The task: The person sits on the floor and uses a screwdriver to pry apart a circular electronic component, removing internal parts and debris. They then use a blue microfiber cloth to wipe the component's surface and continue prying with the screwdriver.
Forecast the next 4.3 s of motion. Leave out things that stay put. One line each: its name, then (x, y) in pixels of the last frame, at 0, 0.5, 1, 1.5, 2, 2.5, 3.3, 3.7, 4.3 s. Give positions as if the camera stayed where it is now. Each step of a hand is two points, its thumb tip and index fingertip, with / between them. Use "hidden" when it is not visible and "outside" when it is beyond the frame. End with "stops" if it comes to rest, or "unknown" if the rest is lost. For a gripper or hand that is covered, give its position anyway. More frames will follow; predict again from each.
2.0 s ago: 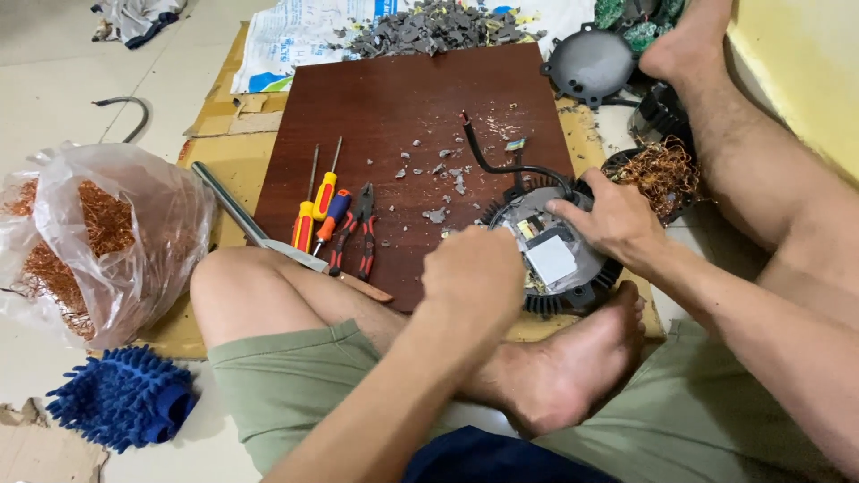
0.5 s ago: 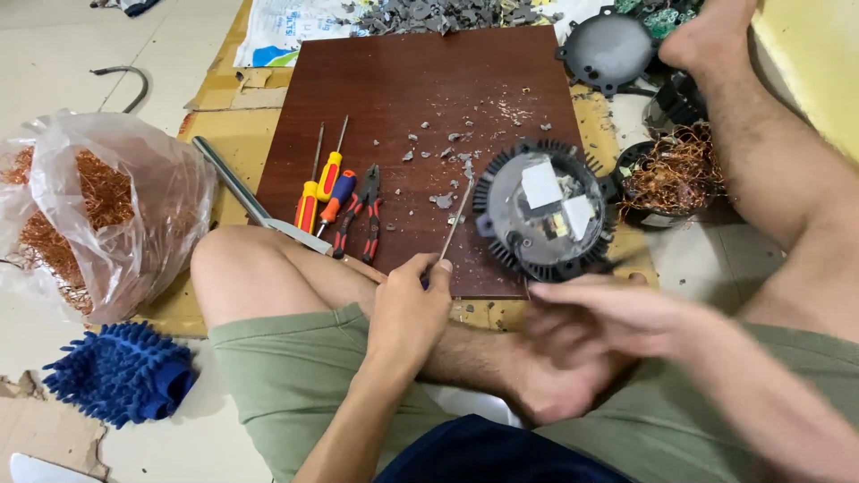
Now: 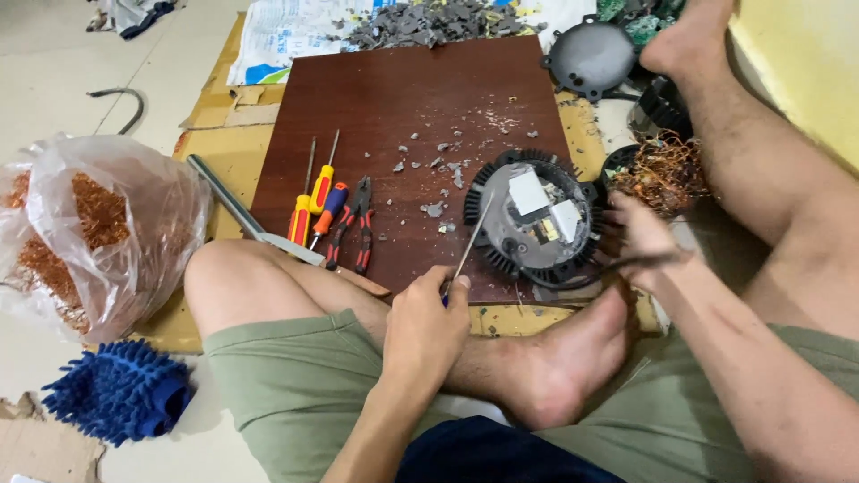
round black finned electronic housing: (533, 216) (510, 228) (513, 230) (542, 257) (531, 243) (525, 240) (517, 226) (528, 242) (524, 238)
blue-handled screwdriver: (462, 262) (454, 280) (452, 283) (484, 282) hidden hidden (510, 238) (480, 251) (513, 241)
left hand: (460, 279)/(458, 287) (451, 302)/(449, 286) (441, 320)/(444, 284) (501, 334)/(478, 283) (478, 292)/(480, 287) (472, 297)/(481, 277) (526, 265)/(522, 247) (453, 285)/(469, 274) (515, 267)/(518, 245)
right hand: (614, 191)/(601, 211) (545, 198)/(617, 197) (540, 211)/(598, 215) (539, 190)/(562, 177) (533, 177)/(553, 173) (533, 175)/(553, 168) (545, 184)/(565, 185) (552, 183)/(567, 181) (561, 188)/(572, 189)

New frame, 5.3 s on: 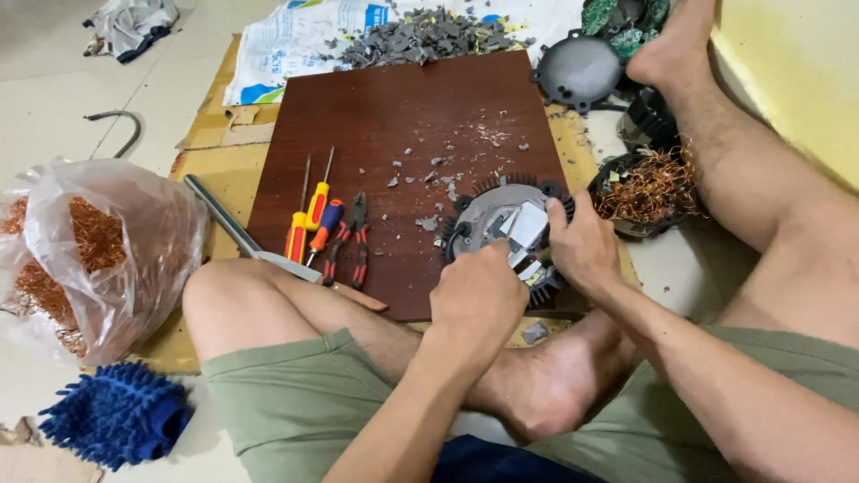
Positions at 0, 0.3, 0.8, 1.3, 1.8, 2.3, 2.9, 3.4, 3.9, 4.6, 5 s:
round black finned electronic housing: (510, 239) (499, 232) (510, 229) (518, 241) (529, 264) (528, 265) (529, 262) (532, 264) (536, 264) (544, 262) (549, 269)
blue-handled screwdriver: (511, 235) (507, 229) (526, 226) (489, 228) (468, 263) (426, 285) (422, 285) (418, 274) (421, 259) stops
blue microfiber cloth: (115, 415) (115, 415) (115, 415) (115, 415) (115, 415) (115, 415) (115, 415) (115, 415) (98, 415) (339, 182) (510, 175)
left hand: (497, 282)/(503, 261) (511, 273)/(501, 248) (528, 252)/(522, 233) (491, 252)/(502, 236) (454, 277)/(467, 260) (426, 299)/(426, 282) (426, 299)/(420, 289) (441, 310)/(412, 289) (159, 348)/(144, 377) (324, 159)/(315, 142) (413, 199)/(405, 206)
right hand: (544, 204)/(559, 207) (539, 197)/(555, 200) (550, 193)/(562, 201) (544, 206)/(557, 207) (533, 214)/(534, 177) (521, 202)/(536, 200) (503, 215)/(526, 192) (500, 211)/(530, 193) (521, 197)/(544, 195) (535, 207)/(565, 168) (506, 218)/(516, 185)

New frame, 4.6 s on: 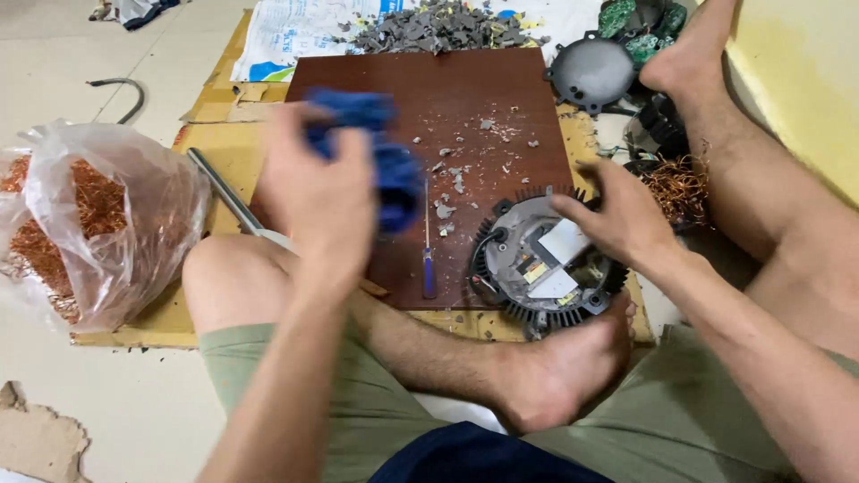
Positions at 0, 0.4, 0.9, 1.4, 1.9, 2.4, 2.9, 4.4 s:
blue-handled screwdriver: (428, 247) (428, 247) (340, 215) (347, 221) (341, 224) (352, 212) (349, 219) (372, 218)
blue microfiber cloth: (365, 154) (526, 167) (428, 266) (395, 193) (451, 137) (490, 108) (505, 68) (518, 139)
left hand: (343, 135)/(334, 117) (425, 185)/(414, 192) (340, 221)/(352, 228) (342, 232)/(364, 227) (337, 237)/(359, 231) (351, 230)/(365, 223) (350, 237)/(361, 230) (370, 225)/(385, 237)
right hand: (547, 201)/(578, 165) (516, 211)/(528, 179) (445, 258)/(432, 246) (417, 208)/(409, 190) (446, 146)/(454, 125) (491, 114)/(500, 95) (506, 81)/(522, 54) (509, 126)/(530, 119)

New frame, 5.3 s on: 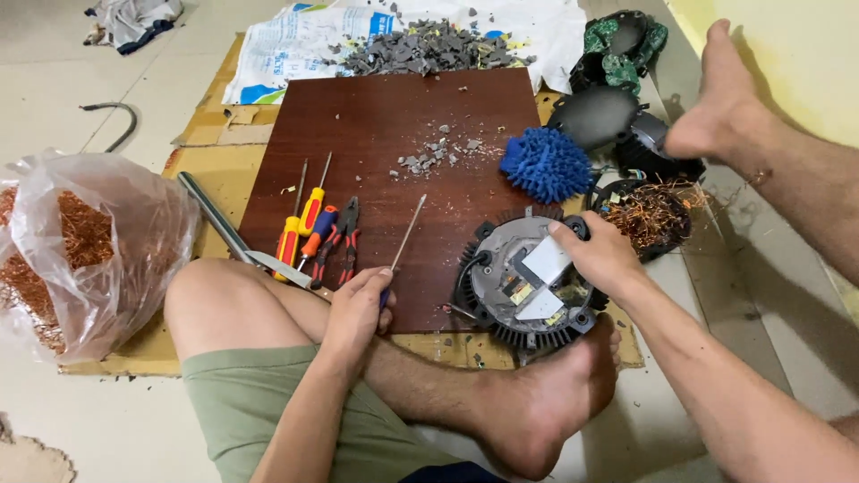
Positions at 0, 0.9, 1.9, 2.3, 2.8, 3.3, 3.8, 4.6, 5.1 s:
round black finned electronic housing: (532, 279) (526, 270) (521, 268) (512, 261) (512, 259) (513, 259) (517, 272) (533, 270) (527, 274)
blue-handled screwdriver: (400, 251) (436, 281) (478, 296) (498, 276) (496, 280) (495, 278) (472, 283) (429, 292) (458, 280)
left hand: (388, 273)/(398, 270) (419, 305)/(427, 298) (464, 328)/(467, 341) (482, 328)/(496, 298) (493, 319)/(493, 286) (487, 297)/(482, 320) (465, 294)/(446, 312) (424, 316)/(428, 281) (443, 317)/(451, 285)
right hand: (555, 225)/(570, 229) (556, 226)/(569, 214) (543, 209)/(569, 201) (537, 206)/(564, 197) (549, 210)/(574, 206) (531, 194)/(542, 212) (527, 202)/(538, 212) (500, 189)/(518, 194) (558, 205)/(586, 218)

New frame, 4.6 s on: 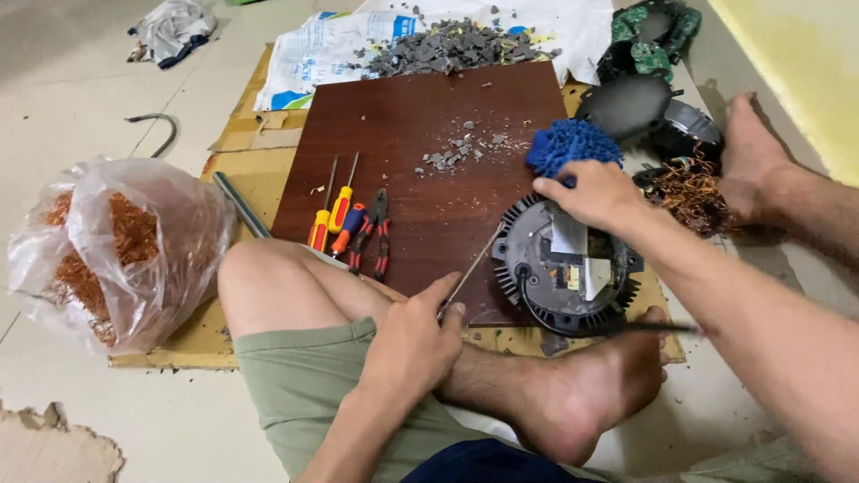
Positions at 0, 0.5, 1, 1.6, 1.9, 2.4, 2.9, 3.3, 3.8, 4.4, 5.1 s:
round black finned electronic housing: (566, 263) (561, 267) (565, 263) (565, 260) (563, 255) (574, 262) (562, 266) (550, 264) (553, 271) (540, 255) (521, 240)
blue-handled screwdriver: (460, 283) (490, 271) (493, 284) (477, 297) (487, 289) (512, 273) (511, 279) (523, 273) (539, 266) (545, 248) (561, 224)
left hand: (456, 307)/(459, 273) (475, 308)/(483, 277) (471, 333)/(486, 304) (475, 300)/(482, 287) (481, 314)/(488, 286) (496, 319)/(506, 285) (498, 313)/(510, 285) (503, 312)/(519, 308) (524, 301)/(534, 279) (544, 285)/(544, 265) (554, 238)/(569, 238)
right hand: (530, 180)/(549, 185) (592, 194)/(621, 207) (542, 192)/(570, 176) (561, 188)/(594, 177) (562, 182)/(598, 176) (593, 186)/(596, 201) (556, 185)/(593, 178) (567, 189)/(554, 227) (573, 188)/(584, 209) (556, 188)/(573, 202) (577, 186)/(583, 196)

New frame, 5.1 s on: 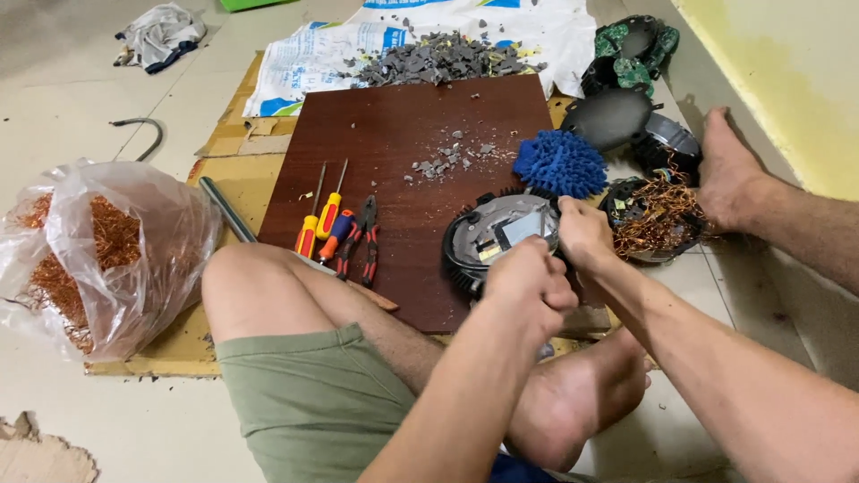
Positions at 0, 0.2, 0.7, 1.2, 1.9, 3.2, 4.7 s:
blue-handled screwdriver: (544, 231) (547, 238) (523, 256) (535, 254) (558, 255) (534, 289) (440, 276)
left hand: (537, 244)/(551, 245) (551, 268)/(545, 249) (501, 282)/(511, 266) (524, 280)/(530, 269) (558, 286)/(558, 266) (525, 327)/(535, 303) (436, 293)/(437, 278)
right hand: (559, 194)/(565, 204) (565, 198)/(563, 206) (540, 167)/(556, 184) (531, 191)/(552, 211) (553, 199)/(577, 223) (538, 209)/(543, 225) (509, 288)/(511, 251)

